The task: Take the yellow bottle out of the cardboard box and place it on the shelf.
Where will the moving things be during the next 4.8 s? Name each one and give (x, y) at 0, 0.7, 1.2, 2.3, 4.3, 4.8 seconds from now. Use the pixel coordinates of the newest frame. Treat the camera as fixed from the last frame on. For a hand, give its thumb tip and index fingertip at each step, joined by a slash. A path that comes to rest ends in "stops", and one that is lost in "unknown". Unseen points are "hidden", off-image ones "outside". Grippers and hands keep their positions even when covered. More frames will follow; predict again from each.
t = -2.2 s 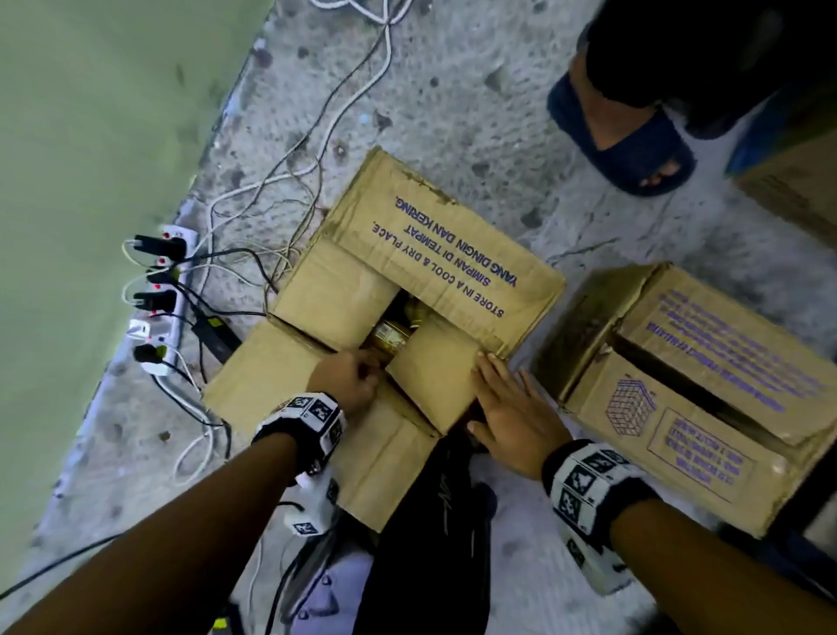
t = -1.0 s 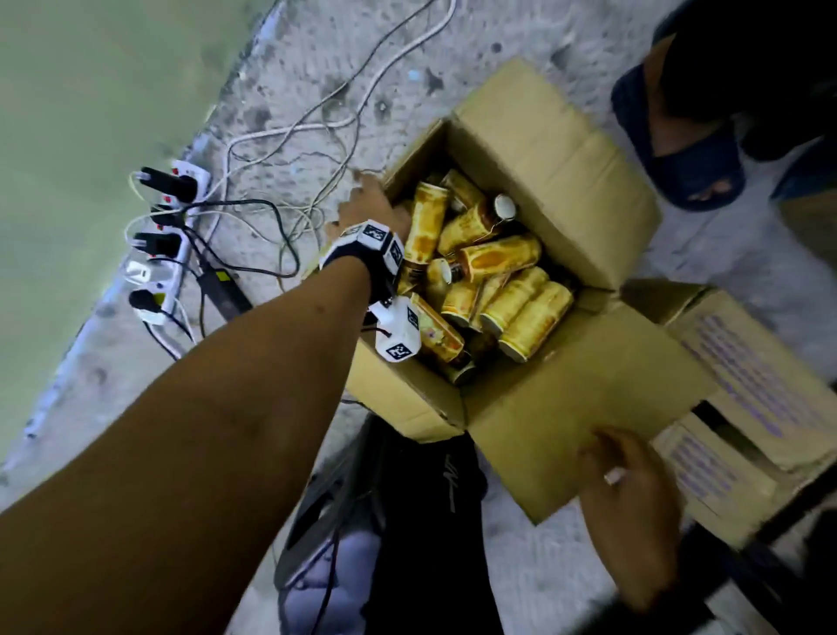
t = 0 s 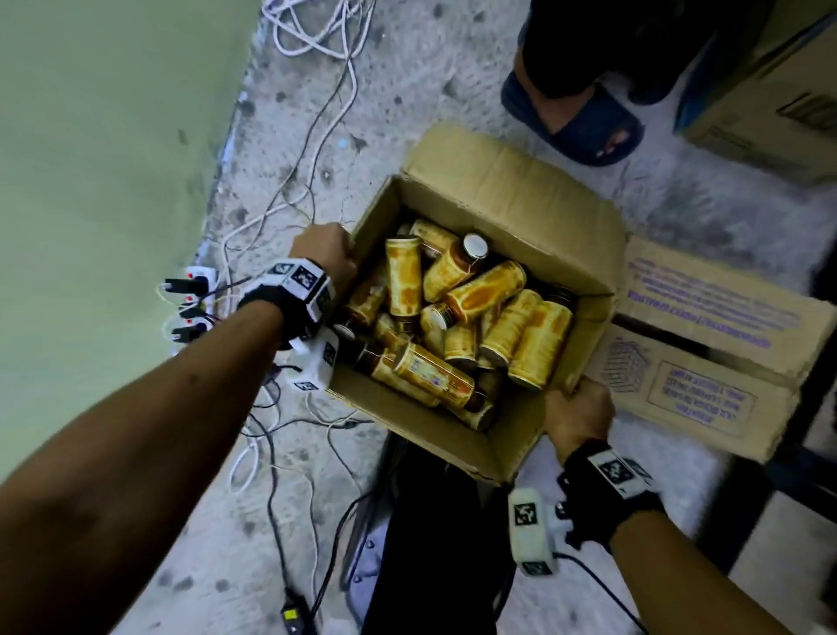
open cardboard box of bottles: (464, 321) outside outside outside outside outside
yellow bottle: (404, 278) (404, 278) (404, 278) (404, 278) (672, 607) outside
yellow bottle: (540, 340) (540, 340) (540, 340) (540, 340) outside outside
left hand: (348, 264)/(343, 266) (686, 527)/(653, 492) outside/(709, 618) (697, 580)/(693, 563) outside outside
right hand: (558, 391)/(556, 385) outside outside outside outside outside

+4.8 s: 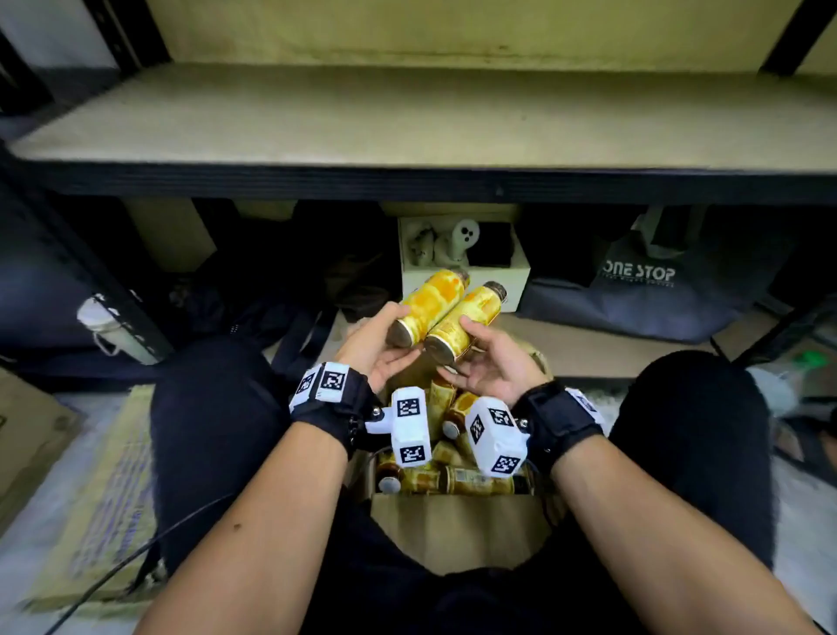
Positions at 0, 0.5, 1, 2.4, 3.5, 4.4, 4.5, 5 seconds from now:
yellow bottle: (428, 308) (434, 105) (443, 87) (149, 20) (136, 4) stops
yellow bottle: (464, 322) (496, 94) (493, 86) (190, 33) (174, 14) stops
yellow bottle: (507, 410) (507, 410) (507, 410) hidden hidden (503, 403) (503, 404) (492, 400)
left hand: (412, 311)/(405, 316) (457, 159)/(441, 113) (475, 133)/(449, 91) (142, 4)/outside (327, 130)/(322, 134) (449, 392)/(429, 382) (456, 395)/(434, 382) (454, 387)/(434, 382)
right hand: (457, 322)/(450, 328) (472, 144)/(477, 113) (470, 124)/(487, 98) (170, 25)/(181, 5) (346, 142)/(363, 145) (491, 404)/(509, 419) (489, 406)/(505, 418) (481, 399)/(485, 412)

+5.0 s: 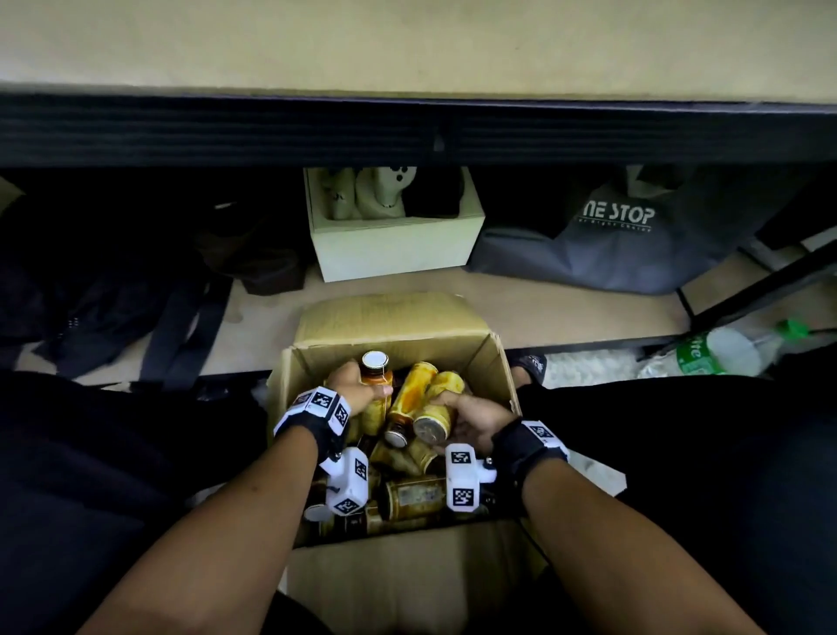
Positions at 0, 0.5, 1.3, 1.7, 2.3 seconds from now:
yellow bottle: (374, 391) (300, 388) hidden hidden outside
yellow bottle: (438, 406) (361, 348) outside outside outside
left hand: (392, 386)/(368, 375) (318, 349)/(309, 329) outside outside outside
right hand: (425, 407)/(430, 417) (357, 393)/(367, 345) outside outside outside

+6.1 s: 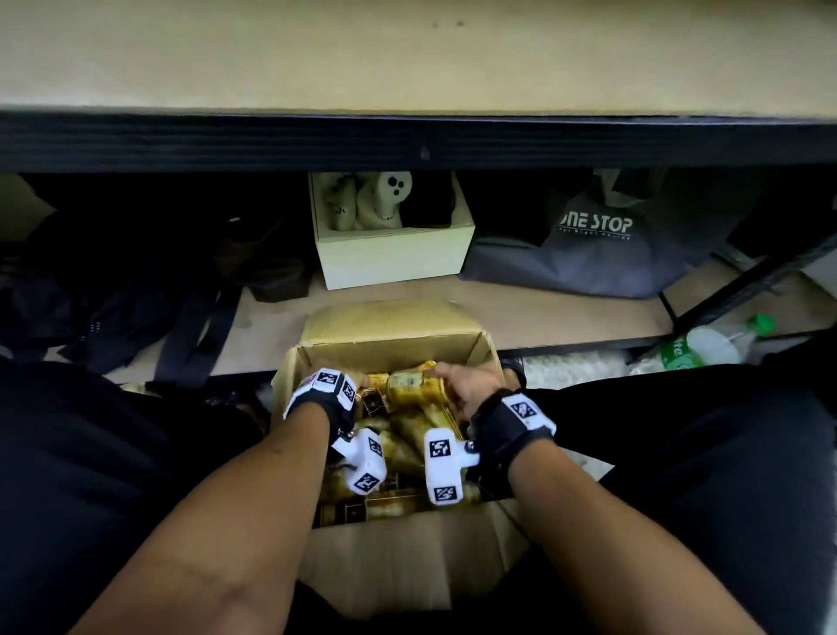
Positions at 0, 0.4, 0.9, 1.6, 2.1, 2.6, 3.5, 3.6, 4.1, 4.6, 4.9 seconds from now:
yellow bottle: hidden (365, 368) (370, 372) (309, 172) outside outside outside outside stops
yellow bottle: hidden (436, 384) (430, 384) (396, 165) outside outside outside outside stops
left hand: (367, 388)/(353, 385) (379, 360)/(348, 345) (387, 360)/(353, 353) (326, 113)/(297, 92) outside outside outside outside outside (387, 352)/(381, 349) (381, 403)/(366, 388)
right hand: (418, 381)/(442, 375) (424, 373)/(449, 366) (409, 375)/(434, 360) (324, 171)/(359, 99) outside outside outside outside (230, 67)/(275, 71) (404, 331)/(415, 335) (443, 401)/(451, 403)

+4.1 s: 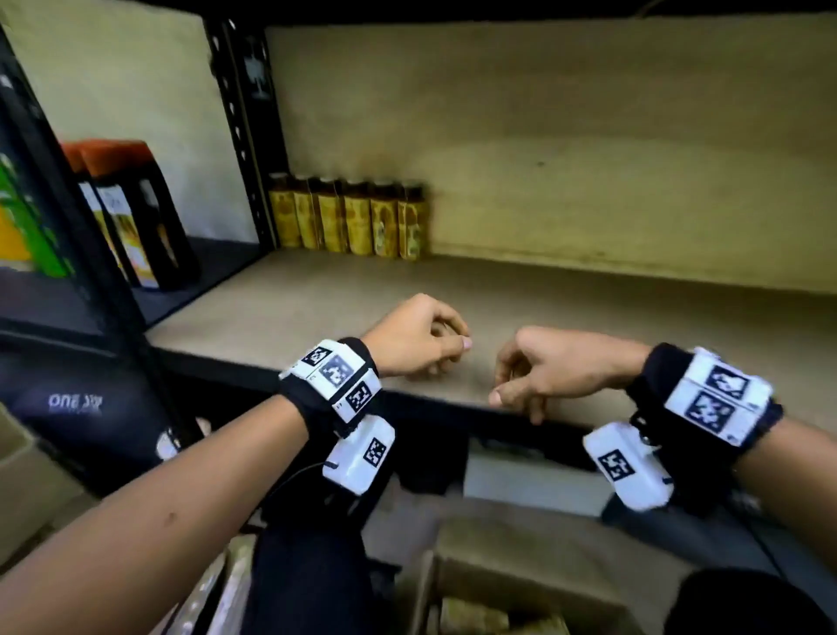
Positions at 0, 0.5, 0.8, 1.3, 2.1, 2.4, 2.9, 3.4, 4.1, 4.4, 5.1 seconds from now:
yellow bottle: outside outside outside outside (493, 603) (517, 541) (536, 343) (488, 290) (440, 227) stops
yellow bottle: outside outside outside outside outside (572, 551) (594, 371) (530, 301) (476, 236) (467, 224) (471, 235)
left hand: (467, 348)/(463, 348) (527, 608)/(519, 601) outside/(486, 634) outside (508, 602)/(488, 558) (531, 538)/(521, 499) (577, 317)/(552, 285) (513, 258)/(476, 240) (442, 204)/(425, 195) (444, 216)/(433, 197) (512, 442)/(502, 441)
right hand: (490, 404)/(509, 400) (549, 593)/(560, 603) outside outside outside (566, 616)/(561, 549) (567, 392)/(592, 351) (510, 323)/(521, 290) (466, 247)/(488, 224) (454, 235)/(479, 215) (515, 479)/(529, 476)

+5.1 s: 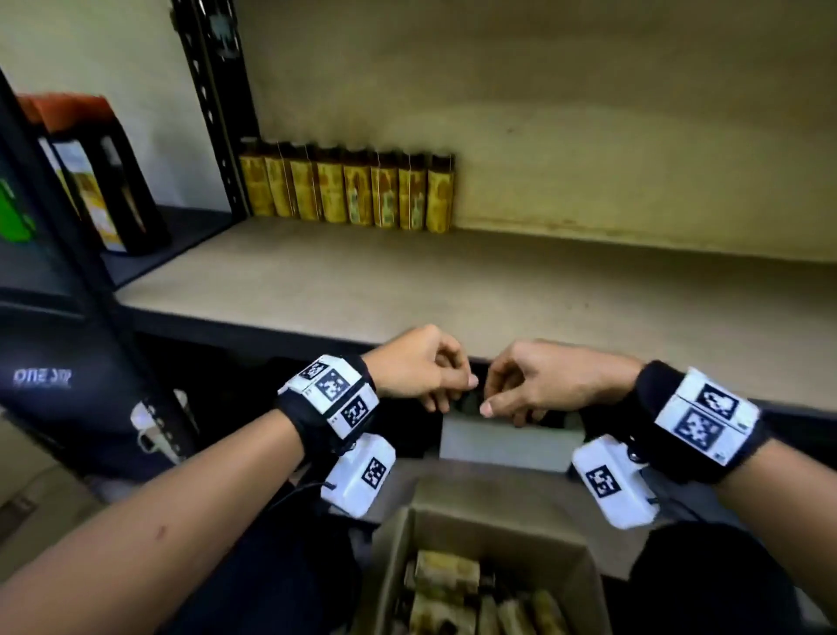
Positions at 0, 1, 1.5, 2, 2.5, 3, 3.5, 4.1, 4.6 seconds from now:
yellow bottle: hidden outside outside outside (457, 531) (488, 372) (501, 287) (478, 218) (474, 196)
yellow bottle: (549, 614) (550, 618) (546, 633) (538, 628) (505, 550) (546, 368) (548, 299) (508, 229) (501, 204)
left hand: (476, 381)/(467, 382) outside unknown
right hand: (477, 412)/(491, 411) (514, 615)/(532, 628) outside (526, 613)/(537, 617) (489, 549)/(516, 543) (530, 333)/(546, 330) (544, 265)/(551, 253) (497, 203)/(521, 196) (495, 177)/(515, 170)

